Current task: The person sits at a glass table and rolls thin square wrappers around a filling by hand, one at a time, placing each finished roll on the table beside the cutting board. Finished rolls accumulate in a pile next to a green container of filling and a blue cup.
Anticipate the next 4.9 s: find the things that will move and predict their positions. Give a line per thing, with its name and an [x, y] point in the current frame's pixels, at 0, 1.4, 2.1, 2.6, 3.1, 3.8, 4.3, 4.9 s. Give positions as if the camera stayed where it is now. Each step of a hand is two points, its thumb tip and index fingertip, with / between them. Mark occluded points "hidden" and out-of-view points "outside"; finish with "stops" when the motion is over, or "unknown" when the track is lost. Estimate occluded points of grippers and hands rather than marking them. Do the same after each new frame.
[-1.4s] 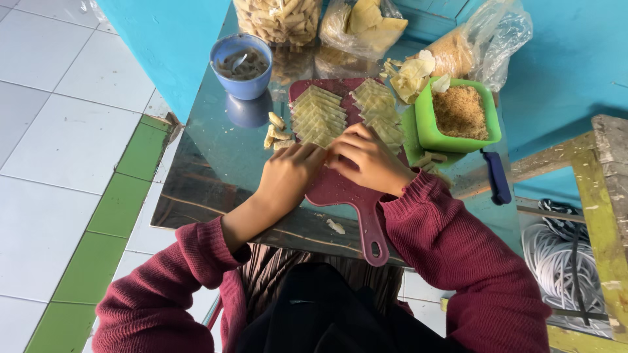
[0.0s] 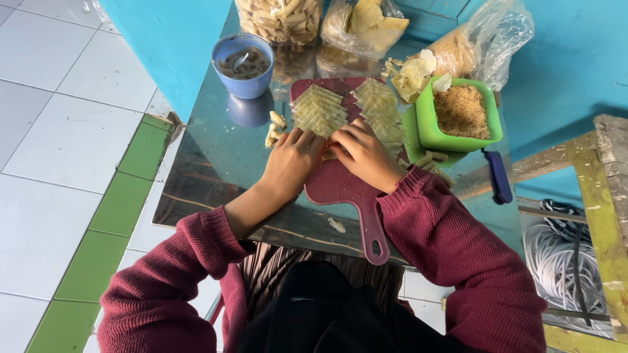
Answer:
thin pale wrapper for a roll: [328, 153] [326, 142] [284, 107] stops
left hand: [321, 155]/[319, 145] [307, 148]/[315, 126] [320, 174]/[325, 160] [311, 161]/[317, 144] [292, 150]/[294, 138] [312, 151]/[303, 144] [319, 152]/[308, 133] [324, 151]/[321, 145]
right hand: [334, 149]/[335, 142] [339, 143]/[327, 128] [309, 101]/[300, 84] [436, 123]/[437, 122] [452, 108]/[451, 110] [330, 149]/[325, 140] [330, 146]/[330, 142] [348, 145]/[355, 140]

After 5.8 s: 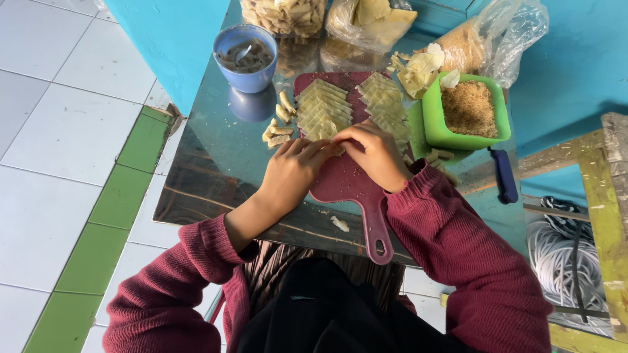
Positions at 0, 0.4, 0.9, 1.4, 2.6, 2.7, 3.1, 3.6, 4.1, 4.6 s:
thin pale wrapper for a roll: [336, 148] [335, 148] [330, 143] [330, 142] [328, 138] [329, 137] [329, 134] [327, 115] [285, 115] [285, 115]
left hand: [317, 164]/[330, 147] [316, 156]/[325, 144] [321, 149]/[319, 140] [322, 139]/[321, 134] [317, 138]/[318, 124] [314, 136]/[317, 130] [314, 133]/[320, 113] [318, 153]/[319, 148] [320, 158]/[322, 144] [306, 147]/[314, 127]
right hand: [343, 144]/[337, 138] [343, 146]/[338, 144] [336, 142]/[338, 137] [337, 140]/[339, 134] [337, 138]/[336, 129] [336, 133]/[335, 127] [337, 123]/[330, 116] [332, 117]/[329, 106] [323, 103]/[321, 80] [438, 118]/[438, 113]

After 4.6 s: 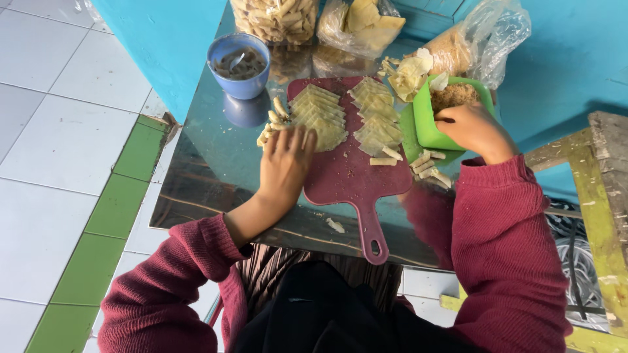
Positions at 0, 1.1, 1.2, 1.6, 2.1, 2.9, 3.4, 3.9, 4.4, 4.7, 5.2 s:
left hand: [302, 151]/[309, 131] [403, 162]/[413, 151] [423, 163]/[427, 152] [361, 164]/[373, 152] [302, 140]/[294, 138] [318, 144]/[303, 132] [311, 134]/[307, 127] [318, 142]/[319, 133] [318, 152]/[323, 143] stops
right hand: [431, 120]/[430, 115] [430, 113]/[431, 112] [428, 114]/[429, 112] [440, 107]/[438, 106] [340, 118]/[344, 117] [324, 137]/[322, 132] [331, 130]/[336, 127] [343, 130]/[348, 127] [338, 130]/[338, 125] stops

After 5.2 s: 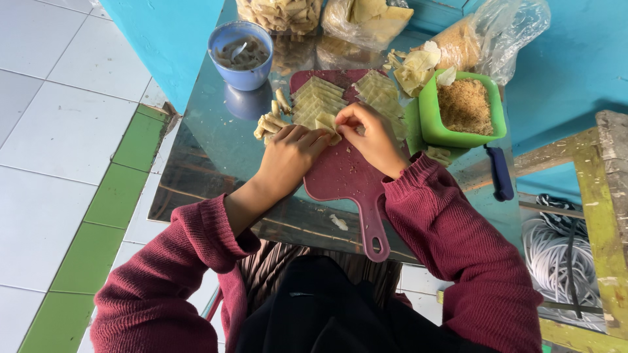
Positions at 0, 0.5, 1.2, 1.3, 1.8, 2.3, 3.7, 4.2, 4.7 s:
thin pale wrapper for a roll: [329, 128] [330, 134] [327, 131] [325, 131] [328, 129] [327, 123] [325, 93] [270, 110] [270, 110]
left hand: [316, 149]/[326, 136] [313, 146]/[323, 134] [321, 126]/[317, 123] [321, 126]/[318, 123] [317, 129]/[318, 122] [318, 129]/[321, 113] [318, 152]/[319, 141] [306, 146]/[312, 134] [289, 130]/[290, 117]
right hand: [339, 126]/[339, 120] [339, 135]/[332, 130] [329, 125]/[329, 119] [329, 126]/[332, 121] [331, 126]/[331, 119] [332, 122]/[330, 115] [327, 95]/[331, 90] [431, 68]/[434, 74] [440, 117]/[440, 110]

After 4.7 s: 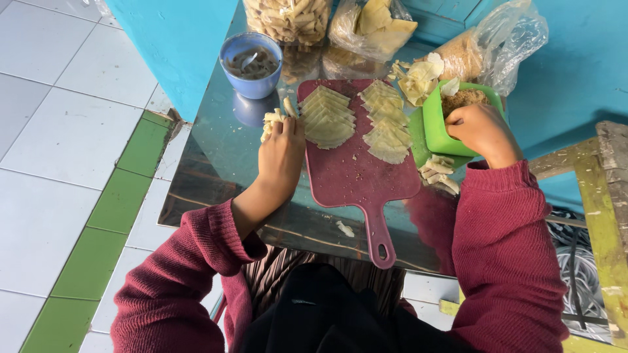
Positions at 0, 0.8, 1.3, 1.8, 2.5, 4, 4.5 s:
left hand: [294, 137]/[295, 125] [317, 139]/[308, 132] [324, 140]/[309, 126] [317, 132]/[307, 127] [328, 131]/[322, 123] [329, 125]/[320, 121] [322, 134]/[322, 130]
right hand: [443, 126]/[442, 119] [333, 126]/[333, 121] [327, 130]/[324, 125] [330, 128]/[327, 123] [346, 127]/[350, 124] [328, 124]/[327, 118] [331, 135]/[331, 129]

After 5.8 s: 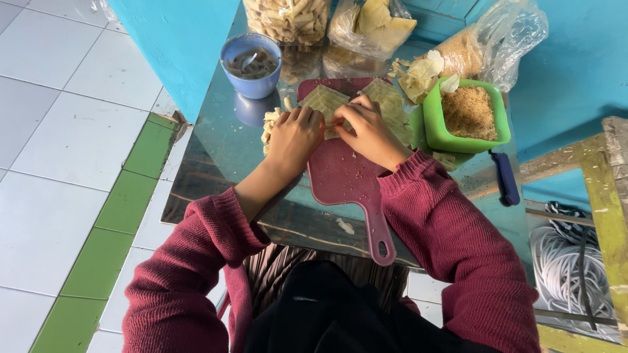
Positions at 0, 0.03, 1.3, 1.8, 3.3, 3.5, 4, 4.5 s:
thin pale wrapper for a roll: [330, 128] [330, 129] [260, 106] stops
left hand: [322, 121]/[318, 121] [321, 122]/[318, 122] [319, 148]/[322, 139] [308, 132]/[309, 124] [324, 129]/[307, 116] [317, 127]/[307, 121] [322, 122]/[314, 113] [327, 125]/[323, 111]
right hand: [331, 127]/[333, 119] [331, 126]/[332, 118] [441, 83]/[444, 89] [442, 121]/[440, 112] [326, 122]/[326, 119] [327, 120]/[326, 117] [332, 119]/[330, 115] [337, 123]/[343, 119]

